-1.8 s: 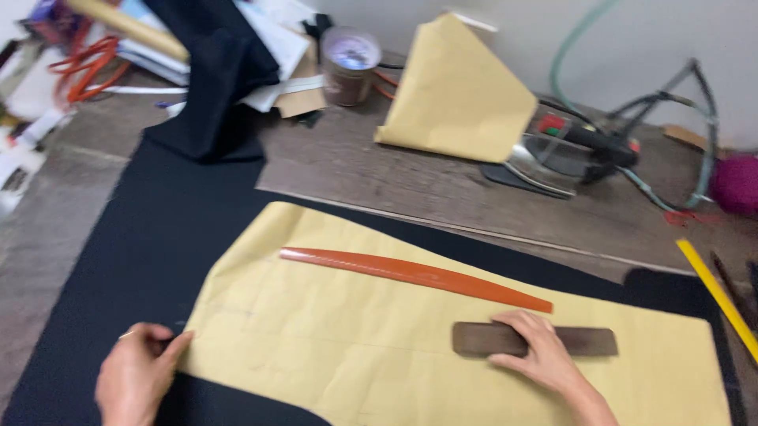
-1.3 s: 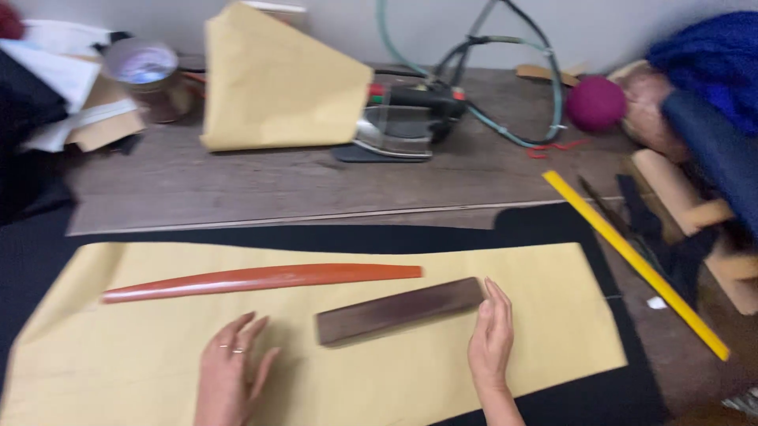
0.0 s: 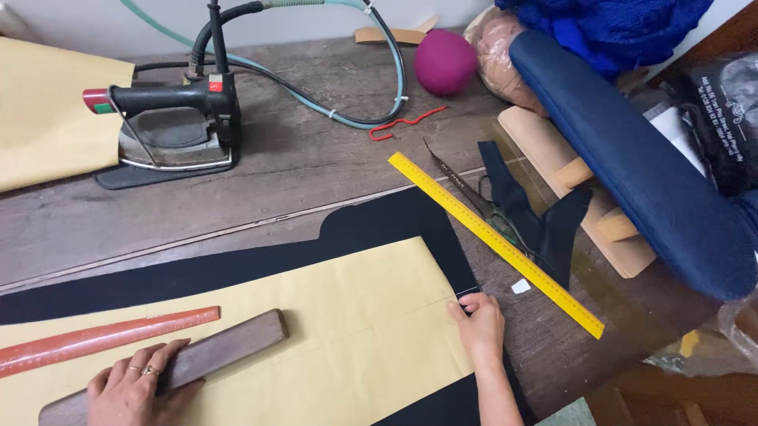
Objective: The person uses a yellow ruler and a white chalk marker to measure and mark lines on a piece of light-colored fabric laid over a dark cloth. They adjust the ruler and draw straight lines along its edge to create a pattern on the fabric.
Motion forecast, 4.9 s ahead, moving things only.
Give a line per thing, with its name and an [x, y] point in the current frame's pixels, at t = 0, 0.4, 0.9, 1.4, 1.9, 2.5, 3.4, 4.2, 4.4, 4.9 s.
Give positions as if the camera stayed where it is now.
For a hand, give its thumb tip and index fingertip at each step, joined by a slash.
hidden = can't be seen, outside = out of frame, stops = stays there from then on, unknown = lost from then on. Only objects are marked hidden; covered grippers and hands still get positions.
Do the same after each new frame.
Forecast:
dark wooden block weight: [163, 374] [164, 375] [165, 373] [164, 373] [167, 374] [169, 376] [183, 369] stops
pale yellow trouser pattern piece: [255, 361] [257, 361] [257, 360] [256, 360] [252, 364] [212, 382] [212, 382] outside outside outside
left hand: [201, 387]/[182, 336] [199, 388]/[180, 336] [197, 390]/[182, 339] [198, 391]/[182, 340] [199, 387]/[184, 343] [200, 385]/[186, 343] outside outside outside outside
right hand: [452, 305]/[461, 304] [451, 304]/[465, 301] [454, 304]/[459, 312] [454, 304]/[459, 313] [454, 306]/[463, 312] [331, 314]/[331, 279] [270, 292]/[274, 257] outside outside outside

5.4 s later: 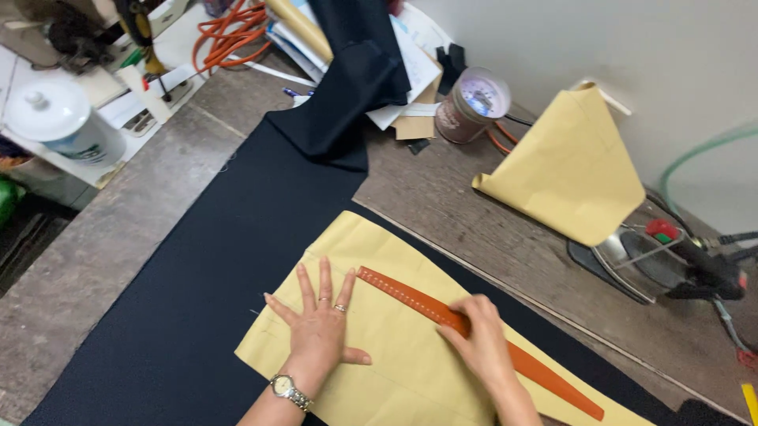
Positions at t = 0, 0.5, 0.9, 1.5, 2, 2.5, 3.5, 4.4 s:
orange curved ruler: [480, 338] [449, 306] [445, 301] stops
left hand: [373, 365]/[354, 270] [375, 366]/[354, 271] [374, 366]/[354, 271] [374, 362]/[352, 270] [376, 363]/[353, 271] [373, 353]/[353, 272] outside outside
right hand: [438, 326]/[449, 311] [435, 307]/[441, 291] [420, 289]/[430, 283] [349, 217]/[343, 219] [399, 294]/[396, 283] outside outside outside

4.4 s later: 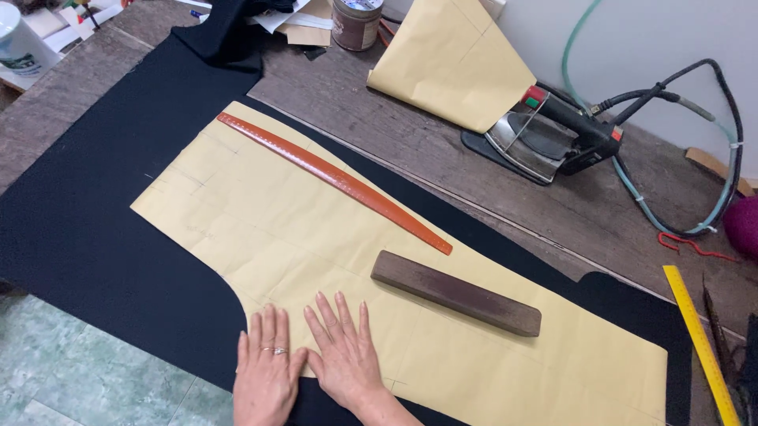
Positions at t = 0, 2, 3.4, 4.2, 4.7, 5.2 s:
dark wooden block weight: [456, 293] [456, 293] [456, 293] [475, 302] [412, 285] [423, 289]
pale yellow trouser pattern piece: [361, 278] [361, 278] [361, 278] outside outside outside
left hand: [305, 350]/[283, 309] [389, 370]/[399, 346] outside [491, 338]/[507, 294] [405, 307]/[417, 270] [410, 309]/[420, 273]
right hand: [304, 352]/[306, 307] outside outside outside stops

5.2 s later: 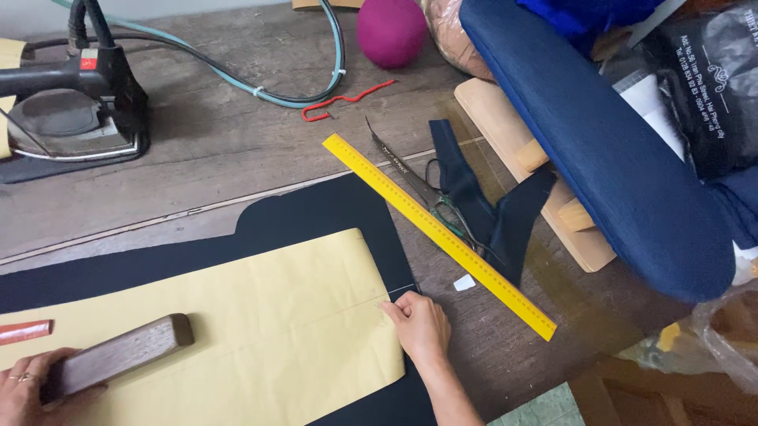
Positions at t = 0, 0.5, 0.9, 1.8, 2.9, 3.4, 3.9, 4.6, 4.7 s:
yellow straight ruler: [439, 237] [439, 237] [439, 237] [436, 234] [228, 312] [227, 341] stops
pale yellow trouser pattern piece: [225, 347] [224, 346] [222, 345] [220, 330] stops
left hand: [100, 392]/[77, 350] [122, 382]/[87, 336] [354, 349]/[360, 288] [386, 338]/[378, 268] [233, 321]/[228, 312] [249, 338]/[235, 335] [257, 329]/[243, 331] stops
right hand: [384, 304]/[398, 318] [383, 304]/[395, 316] [382, 306]/[395, 318] [487, 297]/[497, 267] [353, 349]/[363, 309] [355, 348]/[371, 311] stops

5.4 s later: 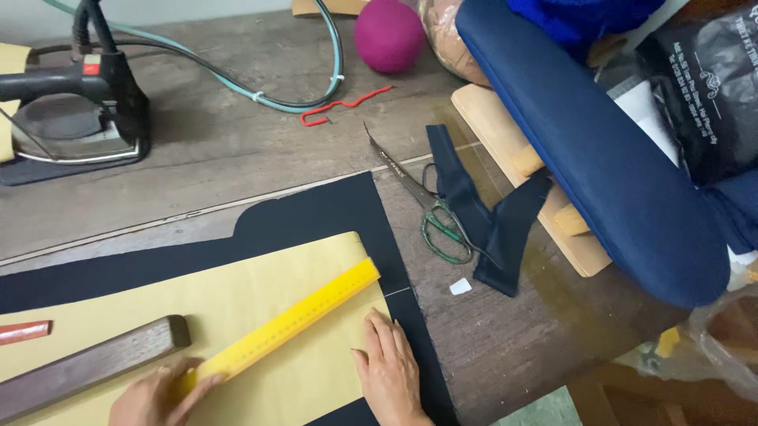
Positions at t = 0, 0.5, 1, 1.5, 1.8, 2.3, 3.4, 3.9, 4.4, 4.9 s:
yellow straight ruler: [216, 370] [200, 389] [213, 382] stops
white tailor's chalk: [459, 286] [459, 286] [459, 286] [460, 285] [455, 285] [384, 272] [380, 242] [368, 230] [366, 231] [373, 231]
left hand: [219, 378]/[201, 364] [226, 387]/[234, 360] [358, 316]/[354, 271] [380, 314]/[363, 254] [383, 310]/[363, 251] [376, 294]/[359, 246] [366, 293]/[359, 244] stops
right hand: [352, 351]/[366, 318] [354, 351]/[367, 320] [368, 346]/[370, 325] [456, 290]/[468, 282] [448, 286]/[463, 283] [385, 272]/[386, 275] [379, 244]/[384, 244] [371, 227]/[370, 226] [367, 227]/[367, 226] [377, 233]/[377, 233]

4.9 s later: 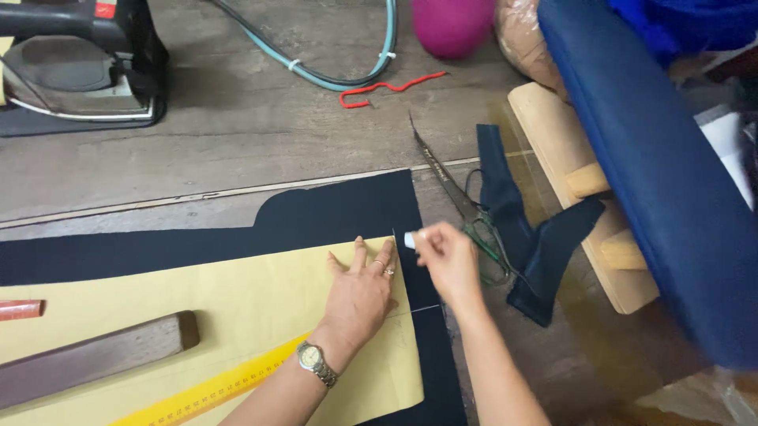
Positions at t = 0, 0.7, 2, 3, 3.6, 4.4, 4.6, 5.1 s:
white tailor's chalk: [411, 239] [409, 421] [434, 391] [447, 386] [436, 392] [444, 386] [428, 364] [417, 349]
left hand: [392, 306]/[392, 254] [387, 314]/[402, 283] [388, 416]/[424, 393] [392, 417]/[427, 397] [395, 417]/[427, 400] [392, 418]/[427, 395] [391, 410]/[419, 388] [379, 409]/[399, 387]
right hand: [416, 242]/[416, 242] [410, 417]/[408, 392] [439, 391]/[438, 393] [453, 390]/[450, 392] [441, 393]/[441, 392] [450, 387]/[449, 390] [434, 365]/[433, 366] [422, 348]/[423, 351]

